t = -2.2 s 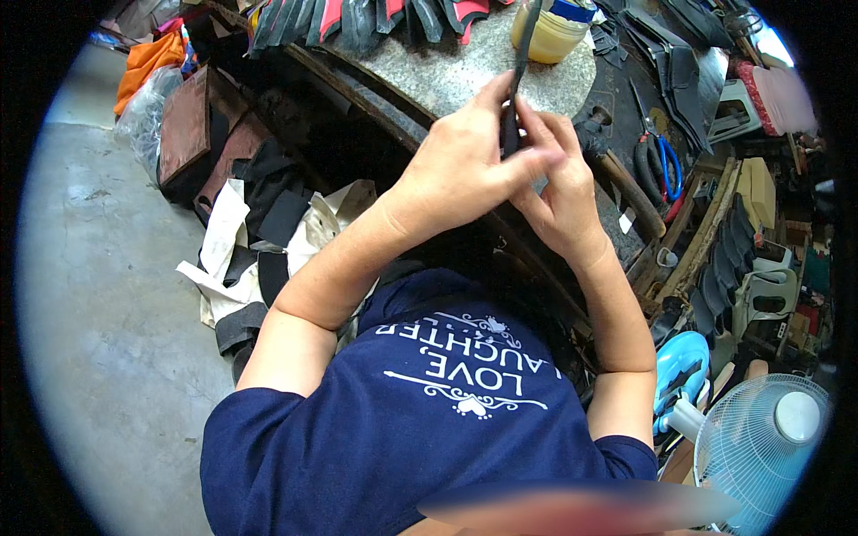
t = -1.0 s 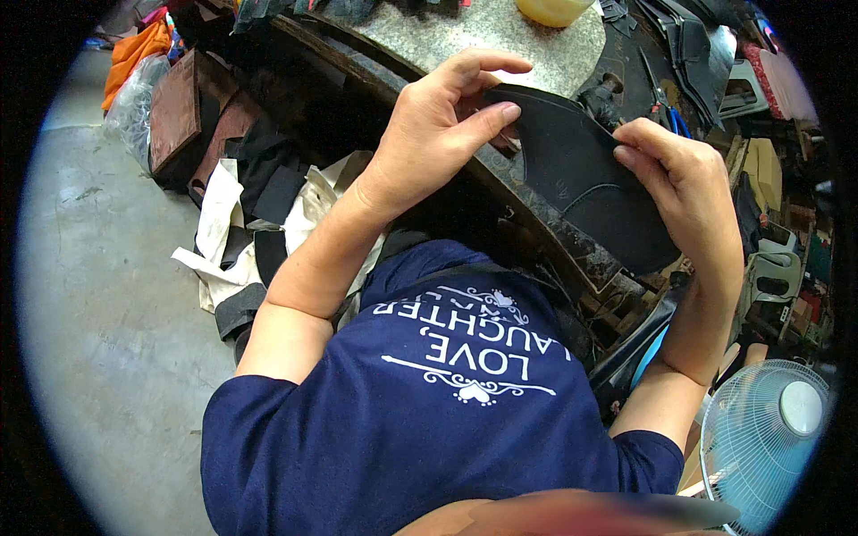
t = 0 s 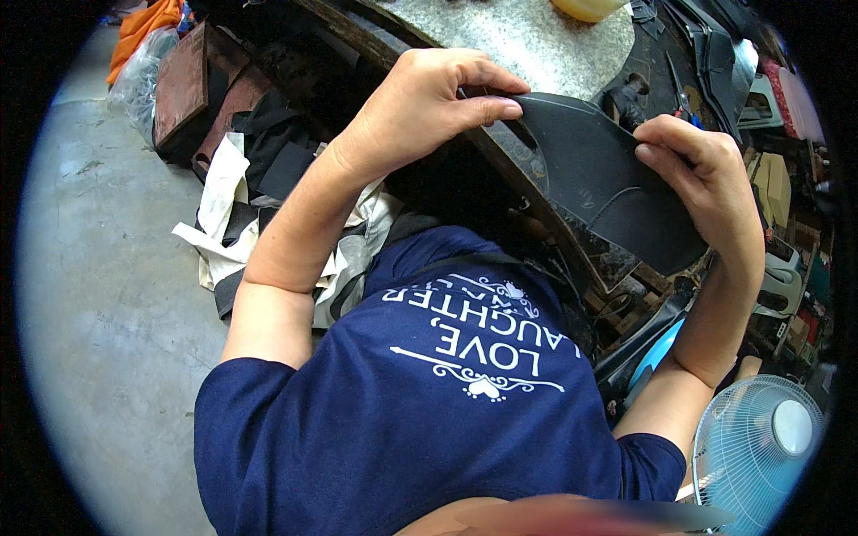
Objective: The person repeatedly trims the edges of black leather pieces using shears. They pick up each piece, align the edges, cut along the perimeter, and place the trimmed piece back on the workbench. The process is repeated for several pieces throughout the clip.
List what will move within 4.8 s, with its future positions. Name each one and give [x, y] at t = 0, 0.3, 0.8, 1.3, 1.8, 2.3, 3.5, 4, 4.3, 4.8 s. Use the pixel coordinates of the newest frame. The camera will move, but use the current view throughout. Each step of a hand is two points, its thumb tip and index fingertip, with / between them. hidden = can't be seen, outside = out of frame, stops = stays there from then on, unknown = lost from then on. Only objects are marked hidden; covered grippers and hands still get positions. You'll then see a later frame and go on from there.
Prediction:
black leather shoe upper with red panels: [610, 181] [617, 184] [610, 195] [603, 203] [596, 199] [598, 198] [587, 214] [534, 82] [465, 99] [478, 132]
wooden-handled hammer: [625, 102] [625, 102] [625, 102] [625, 102] [625, 102] [625, 102] [625, 102] [635, 125] [638, 132] [614, 89]
left hand: [509, 109]/[521, 85] [508, 112]/[522, 88] [503, 116]/[511, 104] [494, 126]/[495, 114] [511, 127]/[515, 113] [526, 129]/[532, 112] [552, 156]/[558, 148] [483, 98]/[463, 38] [461, 58]/[472, 9] [482, 86]/[487, 49]
right hand: [641, 152]/[641, 142] [646, 155]/[647, 141] [639, 162]/[643, 148] [625, 168]/[628, 151] [625, 168]/[626, 151] [622, 163]/[624, 149] [614, 184]/[617, 168] [648, 147]/[634, 96] [639, 155]/[657, 134] [631, 109]/[630, 76]

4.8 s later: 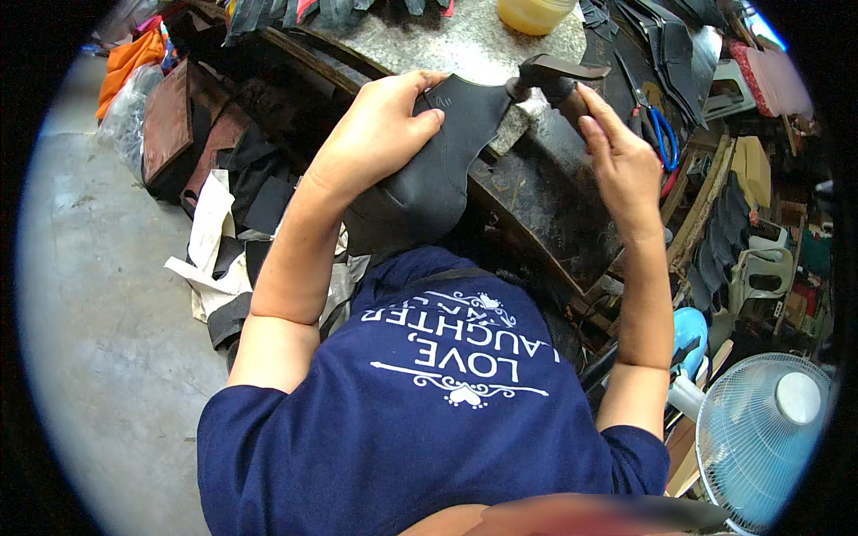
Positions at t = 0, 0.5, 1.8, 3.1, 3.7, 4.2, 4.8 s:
black leather shoe upper with red panels: [440, 154] [436, 168] [419, 105] [494, 181] [503, 187] [497, 192] [500, 200]
wooden-handled hammer: [566, 96] [593, 102] [610, 155] stops
left hand: [439, 110]/[442, 75] [432, 108]/[438, 77] [304, 81]/[256, 63] [500, 131]/[497, 120] [515, 132]/[514, 117] [527, 132]/[527, 122] [537, 127]/[534, 115]
right hand: [583, 113]/[581, 81] [606, 132]/[613, 97] [551, 177]/[544, 165] [522, 164]/[509, 159] [528, 156]/[509, 159] stops

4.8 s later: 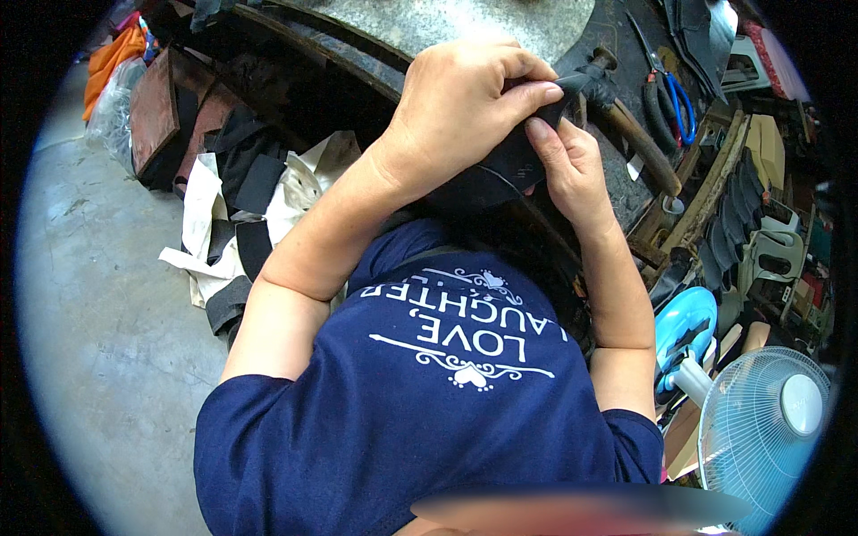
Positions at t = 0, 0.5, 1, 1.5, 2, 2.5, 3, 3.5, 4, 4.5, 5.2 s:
black leather shoe upper with red panels: [499, 172] [490, 174] [486, 180] [449, 134] [450, 140] [451, 141] [449, 142] [438, 152] [435, 145] [529, 174] outside
wooden-handled hammer: [625, 127] [625, 127] [625, 127] [612, 105] [568, 52] [552, 63] [613, 45] [557, 67] [592, 82] [618, 123] [618, 123]
left hand: [541, 90]/[536, 77] [553, 88]/[548, 78] [579, 69]/[563, 64] [436, 102]/[433, 101] [439, 98]/[440, 104] [444, 99]/[440, 105] [434, 100]/[433, 103] [425, 113]/[424, 117] [410, 110]/[406, 109] [521, 151]/[529, 141] [523, 83]/[524, 64]
right hand: [530, 122]/[507, 125] [523, 126]/[502, 130] [524, 128]/[509, 139] [620, 113]/[633, 86] [582, 65]/[588, 38] [570, 86]/[574, 49] [617, 73]/[627, 37] [571, 81]/[571, 54] [596, 107]/[602, 81] [512, 202]/[512, 94] [688, 28]/[703, 28]

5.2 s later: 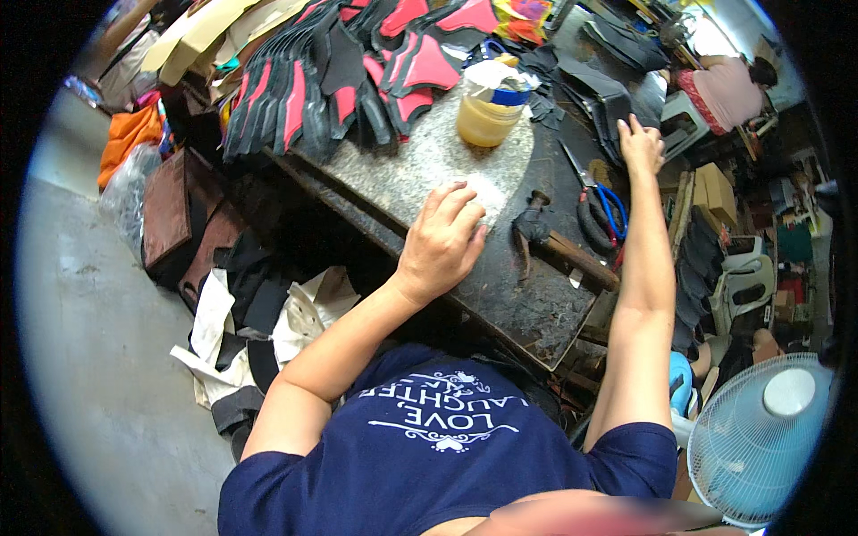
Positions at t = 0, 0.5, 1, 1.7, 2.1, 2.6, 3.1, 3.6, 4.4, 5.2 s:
black leather shoe upper with red panels: [601, 100] [599, 150] stops
black leather shoe upper with red panels, marked 97: [343, 60] [343, 60] [343, 60] [343, 60] [351, 51] [403, 104] [439, 237] [414, 285] [414, 294] [412, 295]
shears with blue and black handles: [593, 194] [593, 194] [593, 194] [593, 194] [593, 194] [593, 194] [593, 194] [595, 192] [520, 317] [527, 318]
left hand: [481, 229]/[480, 214] [457, 189]/[460, 170] [427, 128]/[401, 91] [375, 115]/[358, 92] [360, 71]/[313, 51] [348, 88]/[335, 56] [347, 151]/[383, 155] [434, 232]/[429, 215] [444, 231]/[449, 200] [448, 238]/[455, 207]
right hand: [618, 125]/[631, 117] [438, 70]/[418, 32] [470, 81]/[440, 27] [462, 100]/[471, 32] [362, 56]/[373, 44] [475, 145]/[465, 125] [484, 328]/[488, 315] [608, 218]/[614, 194] [547, 343]/[529, 325] [557, 352]/[540, 320]

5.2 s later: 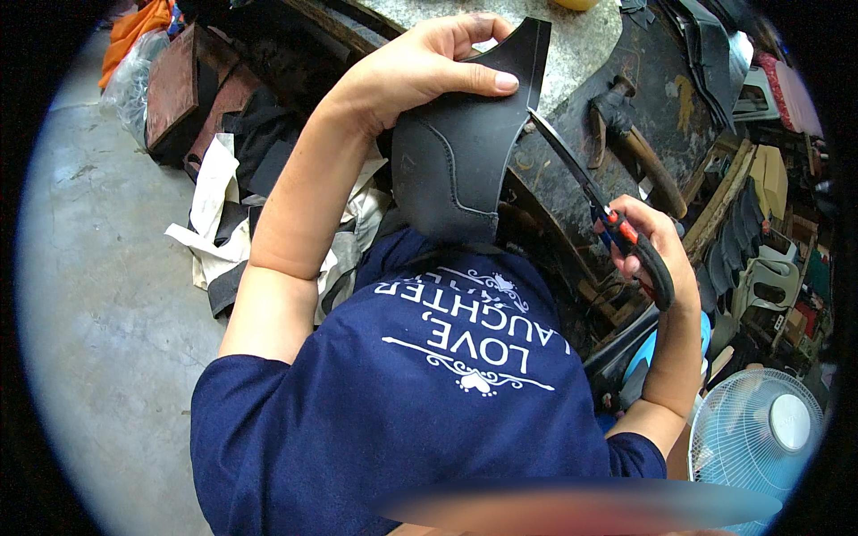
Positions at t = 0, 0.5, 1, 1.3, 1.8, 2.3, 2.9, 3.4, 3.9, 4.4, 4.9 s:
black leather shoe upper with red panels, marked 97: [459, 154] [463, 159] [476, 185] [476, 194] [445, 102] [464, 103] [398, 21] [407, 35] [411, 37] [383, 48] [394, 58]
shears with blue and black handles: [606, 214] [628, 184] [612, 177] [606, 181] [634, 149] [654, 122] [597, 181] [587, 171] [588, 176] [566, 202] [550, 193]
left hand: [520, 90]/[530, 60] [514, 84]/[520, 66] [528, 114]/[543, 91] [529, 117]/[536, 91] outside [515, 253]/[540, 96] [481, 39]/[496, 32] [487, 44]/[507, 41] [484, 50]/[496, 42] [405, 100]/[417, 72] [364, 102]/[375, 79]
right hand: [629, 269]/[601, 224] [638, 227]/[606, 205] [615, 222]/[590, 190] [604, 214]/[584, 194] [585, 214]/[578, 156] [584, 162]/[605, 120] [618, 224]/[568, 192] [566, 212]/[569, 185] [604, 213]/[563, 195] [602, 264]/[563, 202] [597, 238]/[556, 202]

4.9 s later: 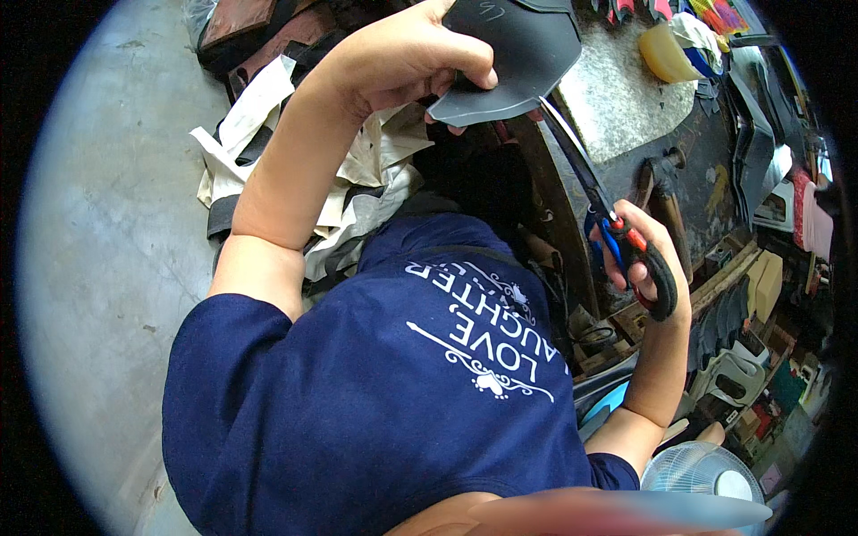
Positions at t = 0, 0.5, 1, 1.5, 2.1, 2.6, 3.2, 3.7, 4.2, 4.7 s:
black leather shoe upper with red panels, marked 97: [523, 54] [520, 57] [497, 54] [527, 192] [587, 149] [548, 93] [590, 129] [582, 144] [580, 143] [580, 154]
shears with blue and black handles: [610, 221] [613, 219] [691, 210] [712, 196] stops
left hand: [477, 78]/[490, 63] [479, 76]/[508, 55] [458, 97]/[489, 70] [362, 197]/[432, 188] [608, 165]/[615, 37] [506, 107]/[529, 33] [581, 93]/[606, 67] [603, 102]/[608, 87] [593, 68]/[612, 64] [602, 112]/[610, 98]
right hand: [642, 270]/[596, 233] [643, 267]/[599, 231] [682, 233]/[676, 217] [715, 193]/[730, 192] [622, 149]/[594, 132] [575, 177]/[544, 151] [618, 119]/[614, 101] [615, 128]/[604, 111] [636, 128]/[616, 113] [619, 130]/[610, 110]

